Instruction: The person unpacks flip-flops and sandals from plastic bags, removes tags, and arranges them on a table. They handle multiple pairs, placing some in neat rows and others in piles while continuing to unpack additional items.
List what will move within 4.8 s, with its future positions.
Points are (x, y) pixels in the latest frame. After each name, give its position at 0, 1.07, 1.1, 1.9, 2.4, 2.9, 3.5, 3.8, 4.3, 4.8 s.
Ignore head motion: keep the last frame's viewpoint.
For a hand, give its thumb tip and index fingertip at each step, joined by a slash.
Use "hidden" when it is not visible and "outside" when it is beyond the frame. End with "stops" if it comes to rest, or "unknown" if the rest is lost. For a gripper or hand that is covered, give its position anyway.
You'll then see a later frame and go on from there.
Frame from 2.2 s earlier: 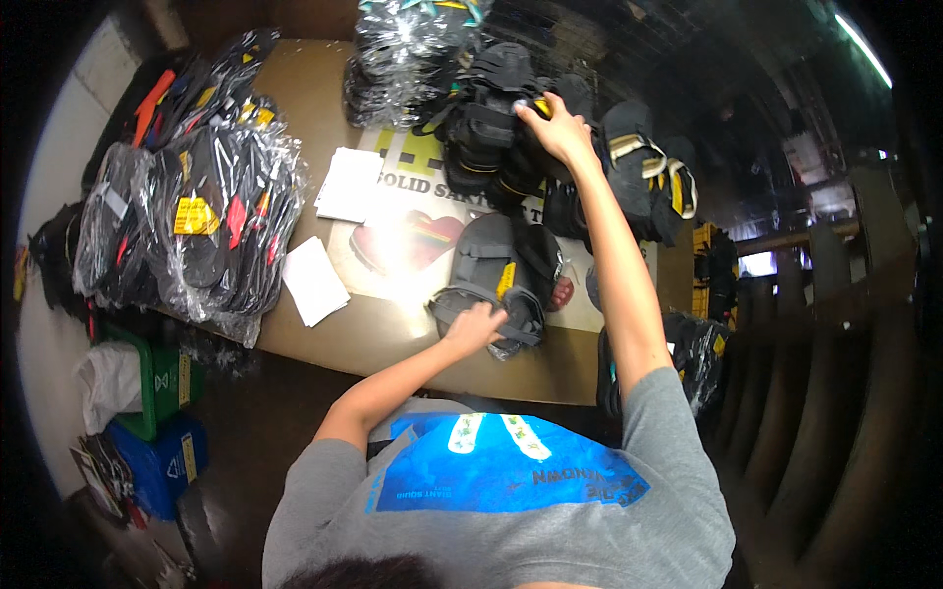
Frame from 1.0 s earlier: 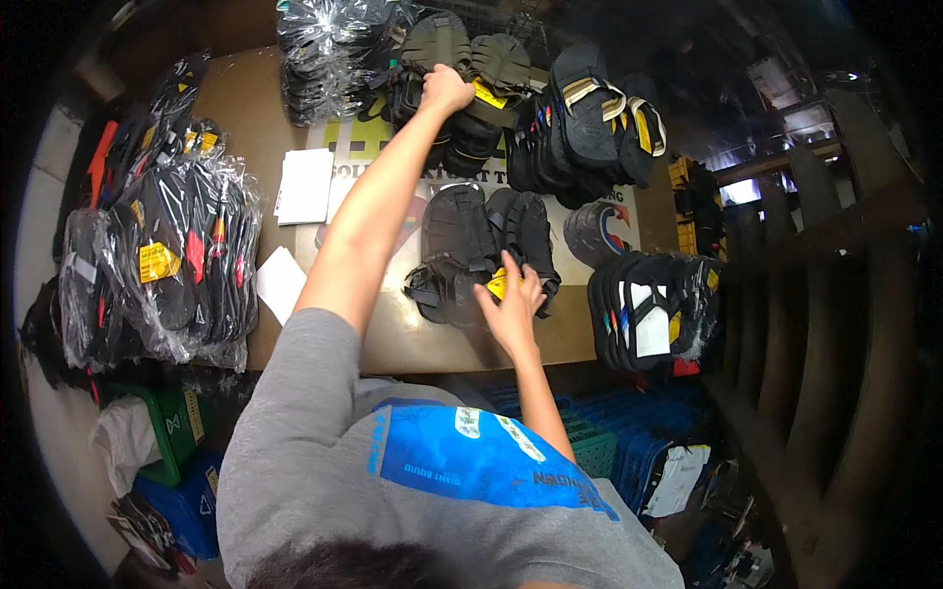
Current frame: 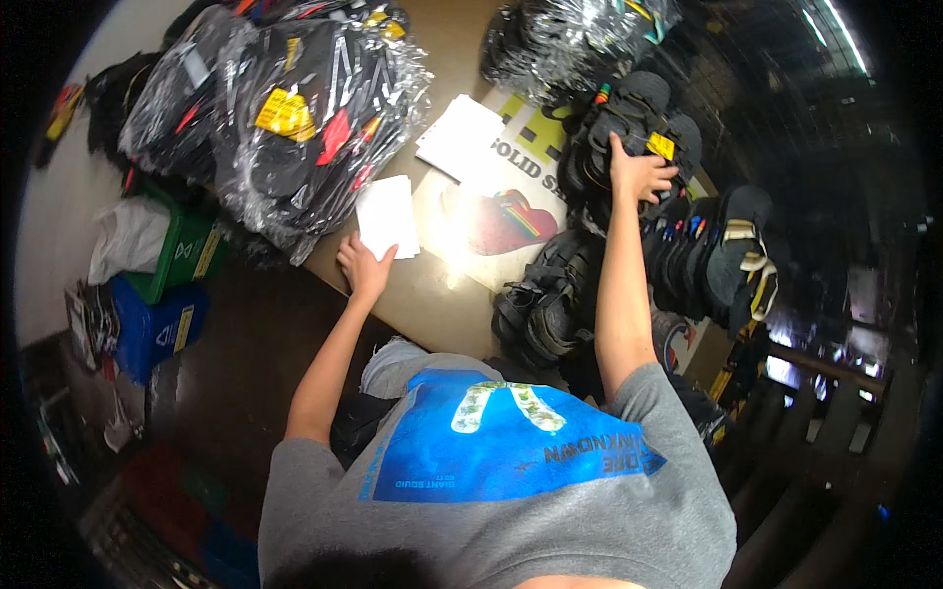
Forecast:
black cord-strap sandals pair: (645, 140) (626, 316) (626, 316) (626, 316) (637, 303) (629, 305) (613, 301) stops
white paper slip: (386, 216) (520, 243) (546, 253) (602, 394) (579, 338) (565, 335) (570, 331) (561, 304) (711, 358) (711, 358)
left hand: (394, 249)/(356, 229) (476, 258)/(477, 246) (505, 268)/(507, 251) (619, 419)/(620, 412) (621, 331)/(619, 320) (607, 250)/(598, 249) (606, 295)/(609, 298) (597, 266)/(598, 261) (584, 241)/(576, 235) (598, 235)/(596, 218)
right hand: (613, 139)/(663, 163) (623, 349)/(650, 345) (626, 355)/(661, 348) (623, 430)/(638, 411) (624, 363)/(618, 339) (609, 369)/(603, 342) (622, 347)/(612, 326) (616, 356)/(608, 349) (638, 358)/(656, 352) (605, 338)/(628, 336)

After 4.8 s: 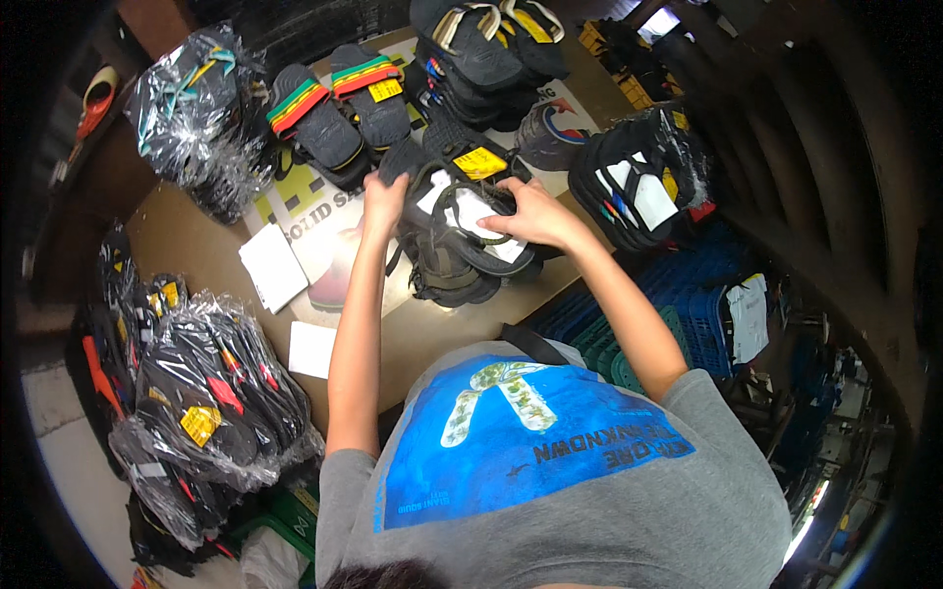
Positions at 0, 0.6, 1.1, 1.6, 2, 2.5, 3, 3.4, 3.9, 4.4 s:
olive green sandals pair: (446, 272) (446, 272) (446, 272) (446, 272) (446, 272) (446, 272) (446, 272) (491, 185) (473, 201) (473, 201)
black cord-strap sandals pair: (464, 191) (611, 178) (589, 68) (587, 92) (599, 88) (591, 99) stops
left hand: (400, 176)/(386, 170) (391, 196)/(399, 187) (358, 349)/(345, 343) (421, 424)/(409, 423) (406, 393)/(397, 393) (335, 354)/(314, 385) (335, 353)/(310, 364) (539, 239)/(462, 222) (294, 380)/(235, 380) (201, 471)/(182, 490)
right hand: (488, 221)/(506, 190) (666, 182)/(665, 173) (613, 67)/(618, 65) (609, 105)/(611, 105) (599, 67)/(608, 51) (565, 185)/(566, 172) (536, 190)/(551, 179) (554, 176)/(542, 183) (466, 172)/(463, 140) (352, 360)/(337, 337)

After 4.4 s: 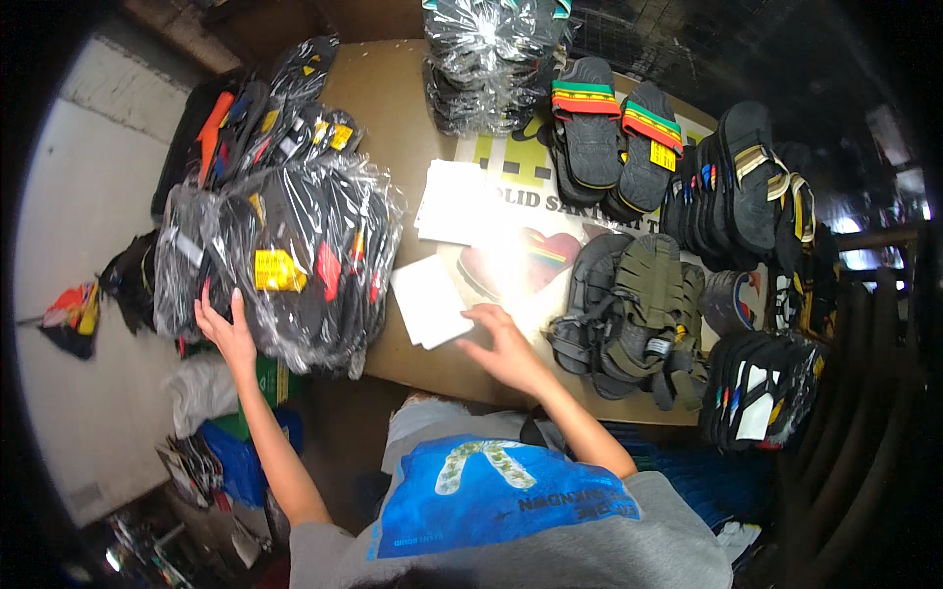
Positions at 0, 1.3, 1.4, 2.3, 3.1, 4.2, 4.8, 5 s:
bagged teal-strap flip-flops pair: hidden hidden hidden hidden (484, 50) (679, 429) (670, 386) (661, 366)
stack of bagged teal flip-flops: (494, 37) (491, 7) (467, 8) (485, 2) outside (487, 72) stops
white paper slip: (433, 300) (433, 300) (433, 300) (433, 300) (433, 300) (437, 299) (585, 365) hidden
left hand: (236, 295)/(201, 290) (403, 8)/(420, 22) (398, 6)/(416, 20) outside/(409, 11) outside/(446, 1) (421, 278)/(407, 245) (546, 276)/(522, 265) (669, 339)/(671, 310)
right hand: (463, 344)/(466, 314) (477, 35)/(515, 29) (494, 39)/(502, 30) (533, 47)/(523, 50) (495, 36)/(503, 28) (673, 499)/(663, 472) (714, 450)/(699, 428) (717, 440)/(706, 421)

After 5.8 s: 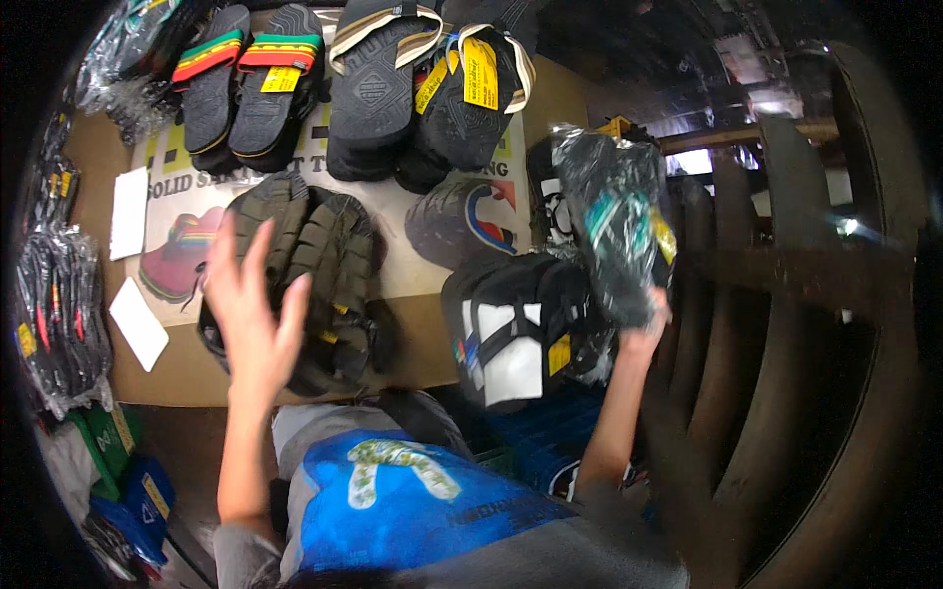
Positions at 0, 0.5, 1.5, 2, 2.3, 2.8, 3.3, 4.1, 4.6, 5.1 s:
bagged teal-strap flip-flops pair: (619, 224) (562, 87) hidden hidden hidden hidden hidden (554, 85) stops
flip-flop stack topped with beige straps: (427, 85) (427, 85) (427, 85) (429, 64) (435, 53) (446, 50) (406, 34) (216, 67) stops
white paper slip: (139, 324) (139, 324) (139, 324) (139, 324) (139, 324) (139, 324) (139, 324) (139, 324) (153, 311) (103, 309)
left hand: (292, 284)/(264, 234) (270, 314)/(241, 290) (274, 345)/(252, 300) (384, 96)/(355, 119) (385, 57)/(373, 99) (374, 16)/(405, 59) (301, 39)/(323, 49) (151, 188)/(159, 188) (144, 340)/(145, 347) (101, 332)/(102, 329)
right hand: (656, 294)/(646, 285) (592, 116)/(584, 108) (596, 111)/(620, 104) (532, 128)/(489, 133) (540, 102)/(498, 132) (541, 106)/(488, 101) (438, 139)/(450, 128) (348, 107)/(359, 100) (367, 220)/(366, 203) (245, 324)/(244, 295)

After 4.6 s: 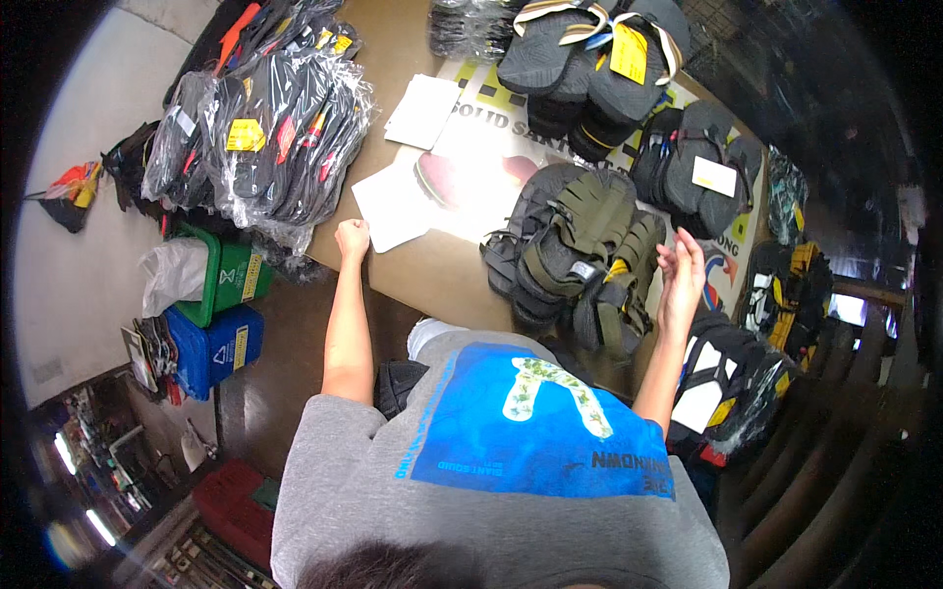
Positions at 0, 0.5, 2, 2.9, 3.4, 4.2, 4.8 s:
white paper slip: (395, 203) (410, 169) (688, 157) (773, 281) stops
plain black flip-flops pair: (712, 169) (712, 169) (711, 166) (764, 284) (775, 286) stops
left hand: (366, 222)/(361, 227) (387, 185)/(387, 184) (684, 170)/(681, 159) (437, 236)/(431, 222) (393, 272)/(384, 261) (371, 220)/(362, 228) (374, 226)/(366, 236)
right hand: (683, 244)/(679, 231) (601, 267)/(598, 245) (712, 167)/(727, 179) (779, 285)/(787, 279) (789, 272)/(801, 283) (682, 261)/(697, 250) (724, 193)/(734, 192)

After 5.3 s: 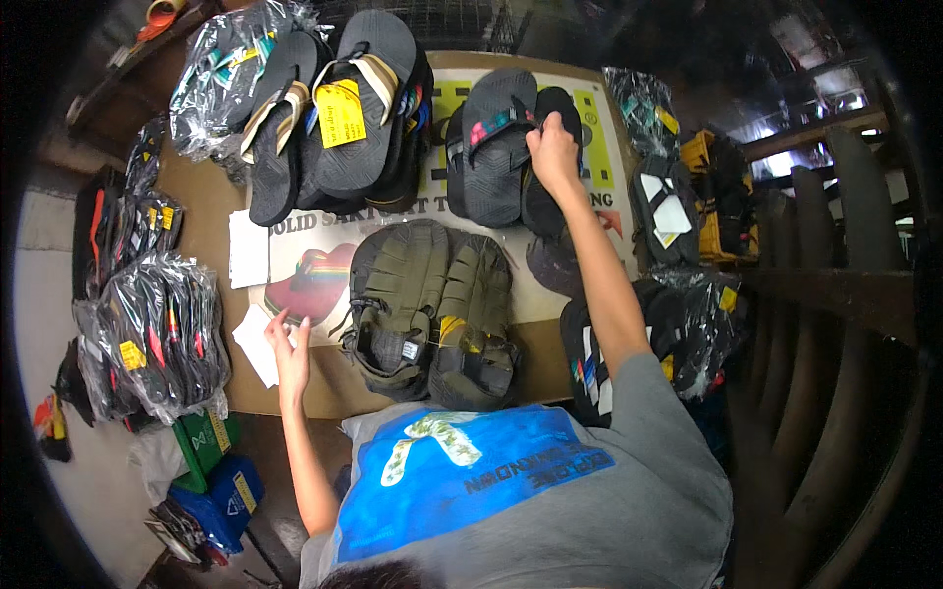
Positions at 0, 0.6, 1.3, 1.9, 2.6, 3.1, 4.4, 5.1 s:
pink patterned-strap flip-flops pair: (519, 150) (436, 312) stops
blue-strap flip-flops pair: hidden (514, 158) (517, 152) (518, 139) (518, 139) (526, 144) (671, 207) (666, 227)
white paper slip: (258, 342) (258, 342) (265, 341) (508, 196) (498, 160) (487, 148) (668, 211) (668, 211)
left hand: (303, 325)/(284, 313) (306, 323)/(307, 313) (264, 364)/(263, 370) (465, 284)/(461, 271) (511, 177)/(502, 176) (537, 168)/(513, 149) (317, 290)/(310, 266) (379, 321)/(371, 297)
right hand: (532, 131)/(546, 127) (558, 144)/(560, 135) (565, 141)/(569, 138) (522, 231)/(515, 212) (496, 185)/(497, 175) (498, 181)/(492, 179) (683, 211)/(685, 201) (523, 251)/(553, 224)

